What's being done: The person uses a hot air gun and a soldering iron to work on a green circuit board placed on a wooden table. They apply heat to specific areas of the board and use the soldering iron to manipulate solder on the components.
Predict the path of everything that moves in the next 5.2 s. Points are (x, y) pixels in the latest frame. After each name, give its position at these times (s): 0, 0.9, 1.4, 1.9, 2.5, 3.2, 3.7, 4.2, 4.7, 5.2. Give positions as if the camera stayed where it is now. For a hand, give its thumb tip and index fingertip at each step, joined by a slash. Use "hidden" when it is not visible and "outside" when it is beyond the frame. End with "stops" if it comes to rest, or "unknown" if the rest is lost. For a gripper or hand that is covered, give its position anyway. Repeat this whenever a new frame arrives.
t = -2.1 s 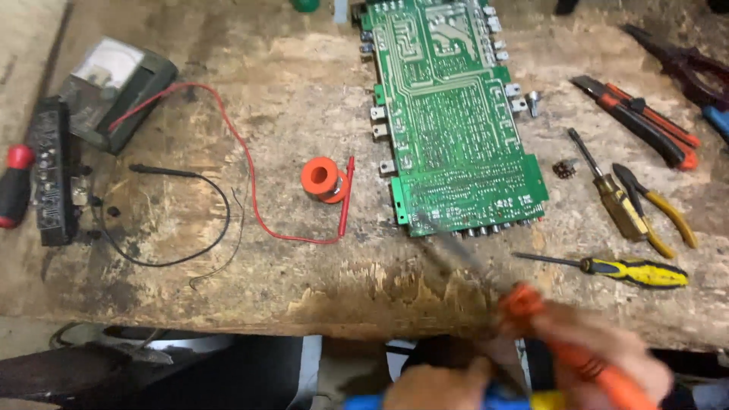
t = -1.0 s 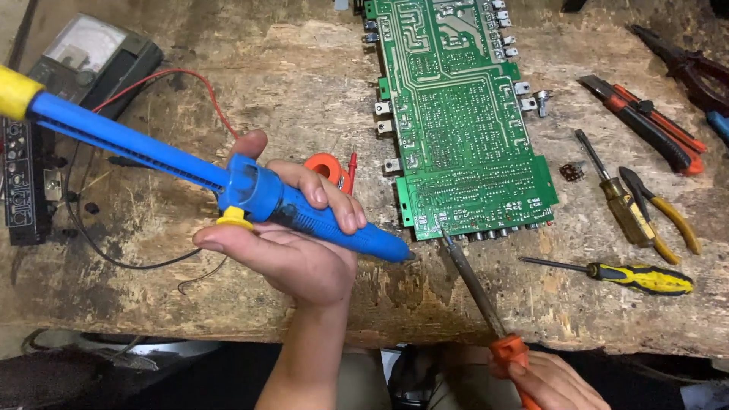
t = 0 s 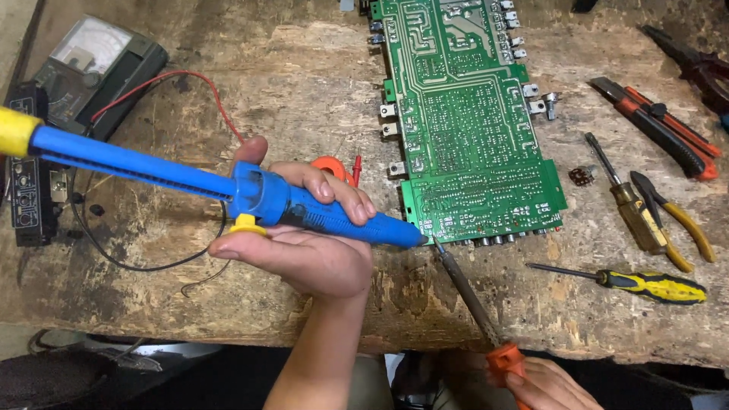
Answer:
orange-handled soldering iron: (499, 351) (496, 351) (490, 353) (487, 352) (522, 332) (670, 329) (519, 383) (572, 342) (570, 339) (563, 334)
blue and yellow desoldering pump: (253, 195) (260, 194) (273, 191) (301, 197) (392, 337) (425, 367) (431, 393) outside (291, 115) (298, 140)
left hand: (219, 253)/(267, 143) (225, 250)/(269, 144) (240, 249)/(280, 139) (299, 235)/(325, 168) (397, 370)/(421, 287) (453, 383)/(438, 381) unknown
right hand: (515, 409)/(504, 377) (508, 401)/(492, 370) (494, 375)/(475, 376) (490, 373)/(478, 388) (523, 383)/(526, 355) (692, 390)/(677, 355) outside outside/(623, 375) (619, 396)/(593, 349) (611, 383)/(586, 345)

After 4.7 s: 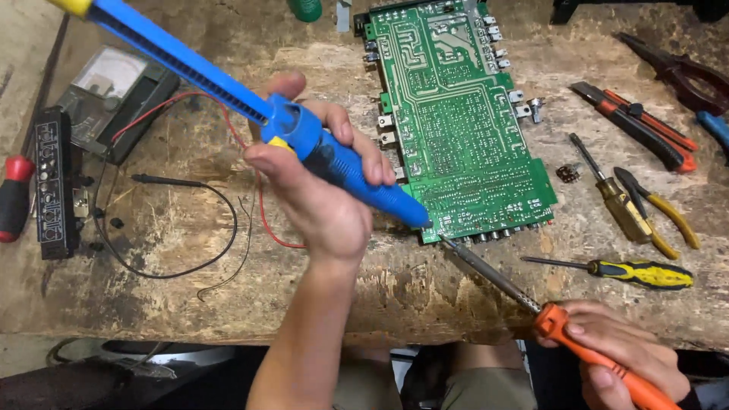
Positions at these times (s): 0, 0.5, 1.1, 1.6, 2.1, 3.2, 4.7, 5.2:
orange-handled soldering iron: (551, 319) (546, 316) (542, 319) (611, 342) (633, 294) (579, 281) (605, 287) outside
blue and yellow desoldering pump: (290, 128) (296, 150) (313, 178) (253, 287) (468, 244) (600, 139) stops
green circuit board: (453, 121) (453, 121) (453, 121) (453, 121) (453, 121) (453, 121) (453, 121) (438, 131)
left hand: (256, 159)/(305, 86) (267, 184)/(314, 108) (318, 213)/(344, 143) (234, 337)/(278, 235) (379, 268)/(391, 247) (431, 241)/(419, 234) (433, 241)/(425, 235) (409, 252)/(401, 241)
right hand: (596, 367)/(572, 326) (591, 357)/(568, 325) (587, 356)/(566, 328) (639, 373)/(607, 367) (607, 331)/(630, 322) (638, 308)/(601, 271) (673, 327)/(628, 283) outside

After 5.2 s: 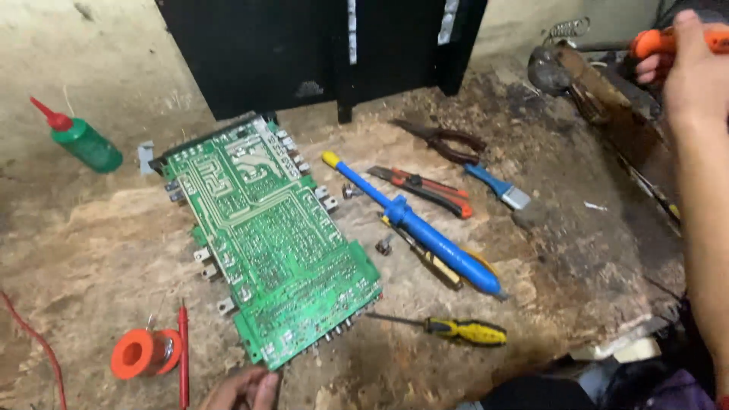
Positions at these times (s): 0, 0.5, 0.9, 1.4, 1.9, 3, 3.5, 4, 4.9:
orange-handled soldering iron: (652, 43) (603, 39) (626, 20) (602, 38) hidden hidden hidden hidden hidden
green circuit board: (273, 237) (272, 242) (270, 240) (262, 243) (249, 247) (264, 231) (266, 230) (267, 232) (257, 239)
left hand: (270, 376)/(262, 365) (272, 378)/(265, 382) (269, 376)/(263, 375) unknown
right hand: (688, 14)/(683, 34) (613, 56)/(605, 43) (656, 13)/(636, 18) (637, 30)/(608, 42) (457, 280)/(439, 284) (310, 344)/(315, 350) (305, 347)/(310, 354) (300, 352)/(313, 364) (286, 363)/(285, 374)

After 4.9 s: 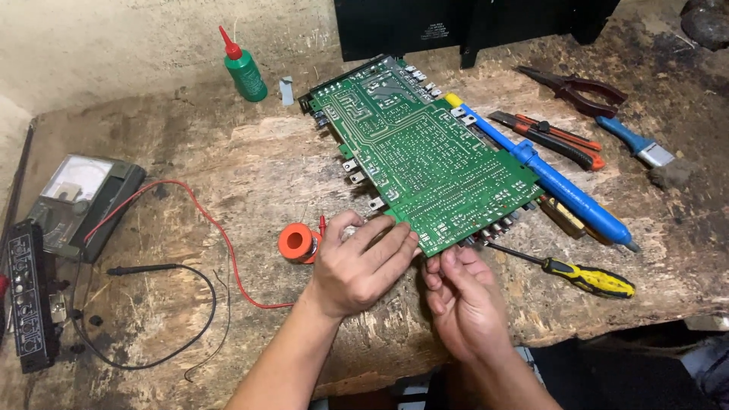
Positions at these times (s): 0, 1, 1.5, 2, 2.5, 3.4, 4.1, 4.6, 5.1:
green circuit board: (417, 153) (417, 155) (416, 154) (418, 154) (419, 153) (431, 154) (443, 139) (448, 141) (433, 163)
amber-handled screwdriver: (556, 208) (556, 208) (556, 208) (556, 208) (556, 208) (564, 194) (532, 268) (517, 266) (477, 295)
left hand: (416, 244)/(418, 243) (418, 244)/(418, 247) (417, 246)/(419, 246) (418, 248)/(419, 246) (420, 249)/(422, 243) (430, 273)/(407, 245) (433, 242)/(408, 219) (433, 243)/(421, 230) (442, 280)/(433, 266)
right hand: (440, 258)/(442, 265) (441, 258)/(446, 271) (442, 259)/(444, 266) (441, 258)/(444, 278) (450, 259)/(453, 266) (588, 208)/(589, 197) (558, 303)/(558, 263) (541, 299)/(541, 260) (502, 329)/(487, 293)

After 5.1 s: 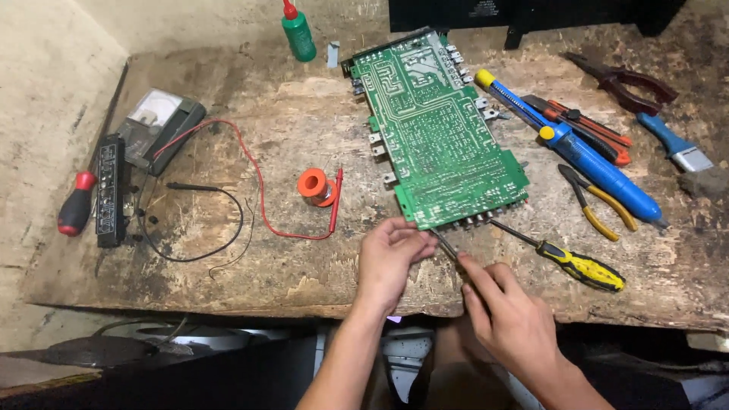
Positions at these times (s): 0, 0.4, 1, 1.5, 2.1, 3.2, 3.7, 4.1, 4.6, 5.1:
amber-handled screwdriver: (458, 261) (465, 261) (443, 247) (457, 237) (442, 248) (451, 251) (445, 252) (446, 250) (443, 250) (557, 205)
left hand: (421, 236)/(418, 223) (415, 223)/(419, 231) (411, 226)/(415, 235) (411, 229)/(417, 237) (412, 231)/(418, 239) (415, 233)/(421, 242) (415, 231)/(420, 243) (415, 232)/(421, 243) (416, 225)/(419, 241) (411, 217)/(416, 224)
right hand: (467, 289)/(461, 255) (472, 295)/(468, 254) (454, 285)/(446, 243) (471, 276)/(463, 234) (458, 285)/(447, 246) (463, 289)/(453, 250) (459, 287)/(449, 248) (463, 283)/(451, 246) (455, 286)/(447, 249) (539, 219)/(539, 212)

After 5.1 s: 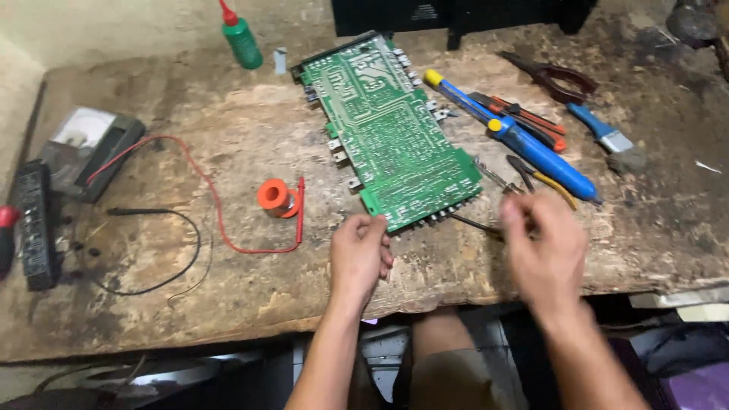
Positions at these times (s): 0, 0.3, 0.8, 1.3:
small metal potentiometer: hidden hidden (414, 225) (455, 250)
left hand: (380, 221)/(386, 228) (389, 218)/(392, 228) (380, 213)/(381, 222) (373, 217)/(368, 223)
right hand: (499, 211)/(497, 204) (425, 235)/(419, 231) (420, 230)/(423, 229) (462, 256)/(454, 244)

